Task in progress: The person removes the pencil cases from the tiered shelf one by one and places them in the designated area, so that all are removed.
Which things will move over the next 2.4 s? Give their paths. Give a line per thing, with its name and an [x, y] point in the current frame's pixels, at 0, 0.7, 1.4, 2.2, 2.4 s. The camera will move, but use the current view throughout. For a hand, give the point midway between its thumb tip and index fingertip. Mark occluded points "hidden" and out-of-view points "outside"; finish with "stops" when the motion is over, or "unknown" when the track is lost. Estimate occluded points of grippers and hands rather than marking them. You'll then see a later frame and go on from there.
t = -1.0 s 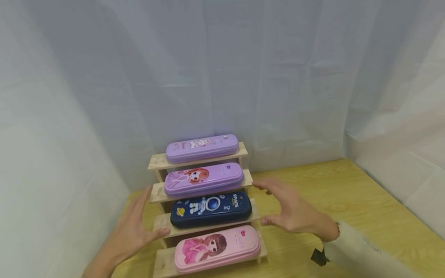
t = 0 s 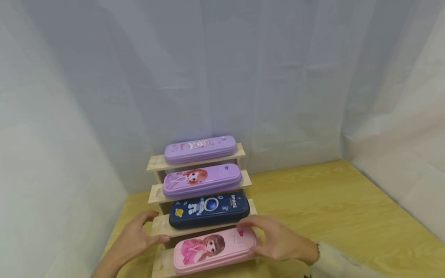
pink pencil case with a girl picture: [216, 249] [214, 252] [211, 253] [215, 250] [218, 234]
right hand: [236, 235] [229, 244] [225, 246] [226, 244] [232, 231]

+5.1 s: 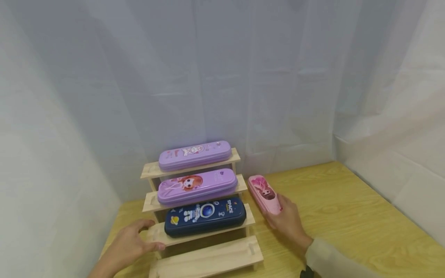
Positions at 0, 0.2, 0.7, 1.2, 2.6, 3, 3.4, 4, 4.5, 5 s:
pink pencil case with a girl picture: [265, 197] [265, 199] [265, 200] [266, 201] [266, 206] stops
right hand: [264, 200] [264, 202] [265, 203] [266, 205] [271, 153] [263, 150] [242, 158] [219, 190] [218, 207] [220, 210]

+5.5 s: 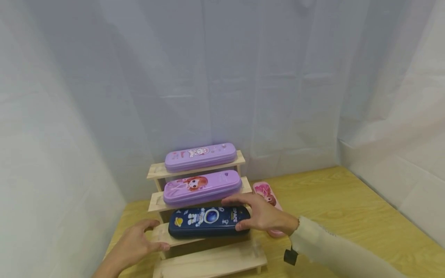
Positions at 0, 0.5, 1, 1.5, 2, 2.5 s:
right hand: [222, 213] [221, 215] [221, 217] [220, 218] [221, 223] [227, 212]

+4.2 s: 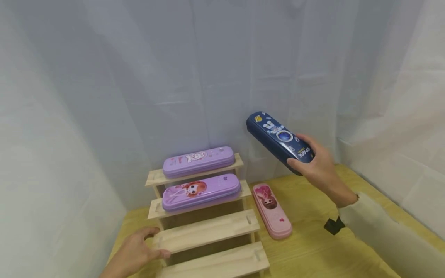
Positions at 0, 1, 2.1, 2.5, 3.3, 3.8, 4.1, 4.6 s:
navy astronaut pencil case: [280, 141] [297, 165] [292, 199] [291, 200] stops
right hand: [284, 147] [298, 170] [290, 201] [289, 205] [289, 203] [295, 169] [293, 150] [276, 133]

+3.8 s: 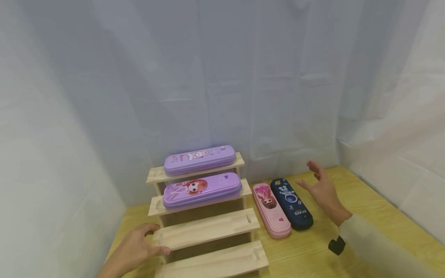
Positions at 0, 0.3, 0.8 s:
right hand: [295, 170] [294, 150] [278, 132]

